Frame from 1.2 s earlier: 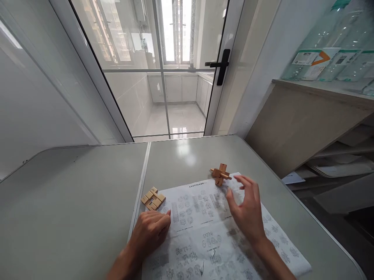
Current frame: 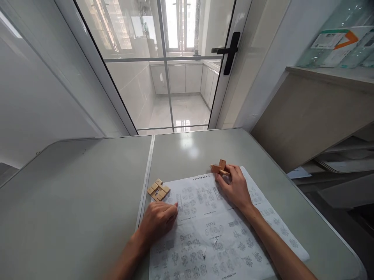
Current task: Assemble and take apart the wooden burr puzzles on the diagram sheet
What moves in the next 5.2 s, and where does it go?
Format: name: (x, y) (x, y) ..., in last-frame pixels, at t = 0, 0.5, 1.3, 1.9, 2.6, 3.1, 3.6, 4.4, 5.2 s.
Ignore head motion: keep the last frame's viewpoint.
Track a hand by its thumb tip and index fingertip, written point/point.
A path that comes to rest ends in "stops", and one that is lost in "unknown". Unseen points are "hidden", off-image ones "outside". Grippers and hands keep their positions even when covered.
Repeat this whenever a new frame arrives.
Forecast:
brown wooden plank with side notch: (220, 169) (190, 188) (182, 198) (181, 195) (181, 192) (181, 192) (181, 192) (188, 196) (188, 195)
brown wooden plank with center slot: (221, 170) (191, 188) (183, 198) (182, 196) (182, 192) (183, 192) (182, 192) (188, 196) (188, 195)
brown notched wooden plank with black mark: (221, 168) (191, 189) (182, 197) (182, 195) (182, 192) (183, 191) (182, 192) (188, 196) (188, 195)
left hand: (176, 206)/(169, 222) (174, 205)/(167, 220) (185, 217)/(178, 189) (183, 210)/(175, 188) (177, 201)/(175, 188) (180, 202)/(174, 185) (178, 202)/(174, 186) (181, 207)/(180, 190) (181, 206)/(180, 191)
right hand: (218, 173)/(221, 168) (188, 190)/(191, 186) (184, 201)/(182, 197) (189, 194)/(189, 195) (187, 195)/(186, 194) (188, 196)/(187, 196) (190, 197)/(185, 191) (187, 211)/(186, 187) (187, 211)/(188, 187)

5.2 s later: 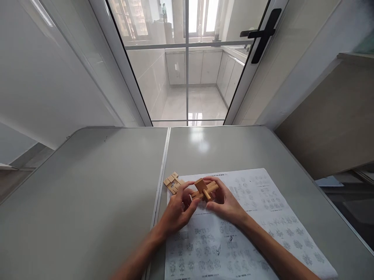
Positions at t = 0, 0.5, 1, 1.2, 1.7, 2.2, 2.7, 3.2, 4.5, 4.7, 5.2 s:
brown wooden plank with side notch: (205, 190) (204, 191) (198, 187) (198, 185) (199, 190) (198, 193) (197, 199) (199, 196) (191, 201) (175, 205) (175, 205)
brown wooden plank with center slot: (205, 190) (204, 191) (199, 184) (199, 185) (199, 189) (198, 193) (198, 199) (198, 197) (180, 199) (173, 206) (169, 219)
brown notched wooden plank with black mark: (205, 190) (204, 191) (198, 185) (199, 185) (199, 191) (198, 194) (198, 201) (199, 203) (181, 206) (173, 214) (168, 228)
left hand: (197, 199)/(196, 185) (198, 201)/(195, 185) (188, 186)/(189, 179) (192, 189)/(188, 174) (205, 208)/(193, 179) (206, 215)/(194, 179) (207, 224)/(198, 181) (208, 226)/(198, 182) (192, 224)/(175, 185) (185, 231)/(166, 194) (178, 245)/(163, 205)
right hand: (204, 205)/(204, 181) (209, 203)/(200, 183) (208, 188)/(206, 195) (205, 194)/(205, 207) (206, 191)/(214, 204) (206, 193)/(214, 206) (204, 195)/(214, 209) (206, 193)/(213, 207) (197, 203)/(206, 212) (182, 206)/(189, 220) (183, 206)/(189, 217)

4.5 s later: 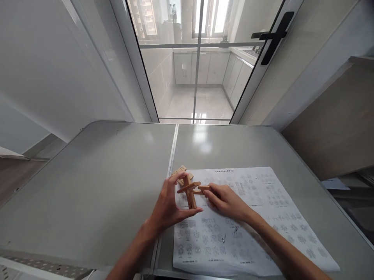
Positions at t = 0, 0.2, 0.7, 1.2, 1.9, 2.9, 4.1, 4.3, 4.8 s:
brown wooden plank with side notch: (198, 191) (181, 193) stops
brown wooden plank with center slot: (189, 187) (181, 195) (177, 205) (184, 208) (181, 197) (182, 204) (183, 202) stops
brown notched wooden plank with black mark: (190, 193) (183, 200) (178, 212) (185, 222) (180, 232) (186, 217) (184, 214) stops
left hand: (200, 210)/(185, 173) (192, 217)/(176, 181) (185, 229)/(173, 191) (195, 245)/(184, 198) (180, 228)/(192, 215) (189, 222)/(183, 228) (189, 211)/(183, 206) (183, 203)/(178, 201) (176, 201)/(172, 206)
right hand: (204, 192)/(212, 202) (190, 195)/(196, 207) (191, 194)/(196, 205) (193, 207)/(192, 210) (189, 200)/(190, 203) (197, 202)/(195, 197) (233, 219)/(228, 221) stops

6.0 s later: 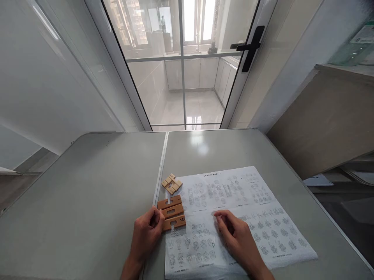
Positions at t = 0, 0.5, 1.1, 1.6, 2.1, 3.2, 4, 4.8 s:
left hand: (161, 212)/(156, 226) (162, 213)/(157, 226) (165, 212)/(158, 225) (167, 213)/(160, 226) (167, 212)/(161, 225) (167, 212)/(161, 226) (172, 198)/(165, 187) (179, 184)/(171, 175)
right hand: (217, 218)/(214, 220) (216, 217)/(213, 220) (216, 216)/(213, 219) (216, 215)/(213, 219) (217, 214)/(214, 217) (216, 217)/(213, 219) (215, 216)/(213, 219) (205, 205)/(203, 211)

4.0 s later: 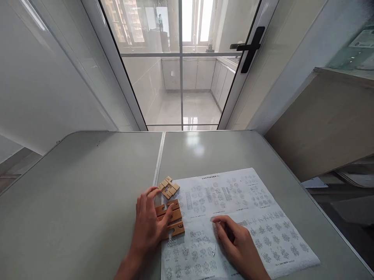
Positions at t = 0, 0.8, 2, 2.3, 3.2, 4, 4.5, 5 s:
pale wooden burr puzzle pieces: (169, 187) (169, 188) (193, 194) (194, 196) (193, 192) (194, 197) stops
pale notched wooden stick: hidden hidden (204, 178) (206, 176) (201, 178) (193, 189) (193, 193) (193, 194)
left hand: (168, 204)/(161, 192) (176, 189)/(168, 178) (203, 203)/(199, 179) (204, 211)/(204, 182) (194, 200)/(191, 180) (194, 201)/(192, 181) (195, 203)/(195, 186) (194, 204)/(195, 190)
right hand: (216, 224)/(213, 227) (205, 212)/(203, 218) (202, 183)/(203, 188) (205, 179)/(201, 181) (200, 185)/(200, 183) (196, 192)/(196, 191) (194, 197)/(198, 190) (194, 197)/(197, 191)

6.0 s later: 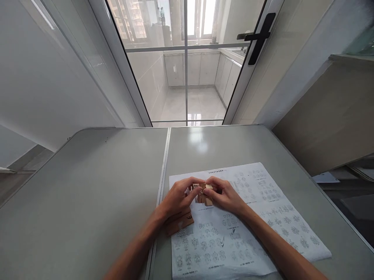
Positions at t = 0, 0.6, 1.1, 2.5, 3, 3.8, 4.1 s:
pale wooden burr puzzle pieces: (202, 194) (204, 198) (205, 193) (203, 185) (208, 192) (207, 189) (205, 187)
pale notched wooden stick: (202, 189) (203, 193) (203, 189) (202, 180) (208, 188) (206, 185) (204, 183)
left hand: (201, 189)/(206, 184) (203, 192)/(209, 191) (212, 211)/(208, 186) (208, 200)/(202, 174) (211, 208)/(211, 184) (211, 204)/(208, 180) (207, 198)/(204, 177)
right hand: (203, 189)/(205, 192) (205, 194)/(209, 195) (208, 185)/(205, 188) (213, 189)/(207, 178) (213, 199)/(209, 181) (214, 192)/(206, 180) (212, 185)/(201, 183)

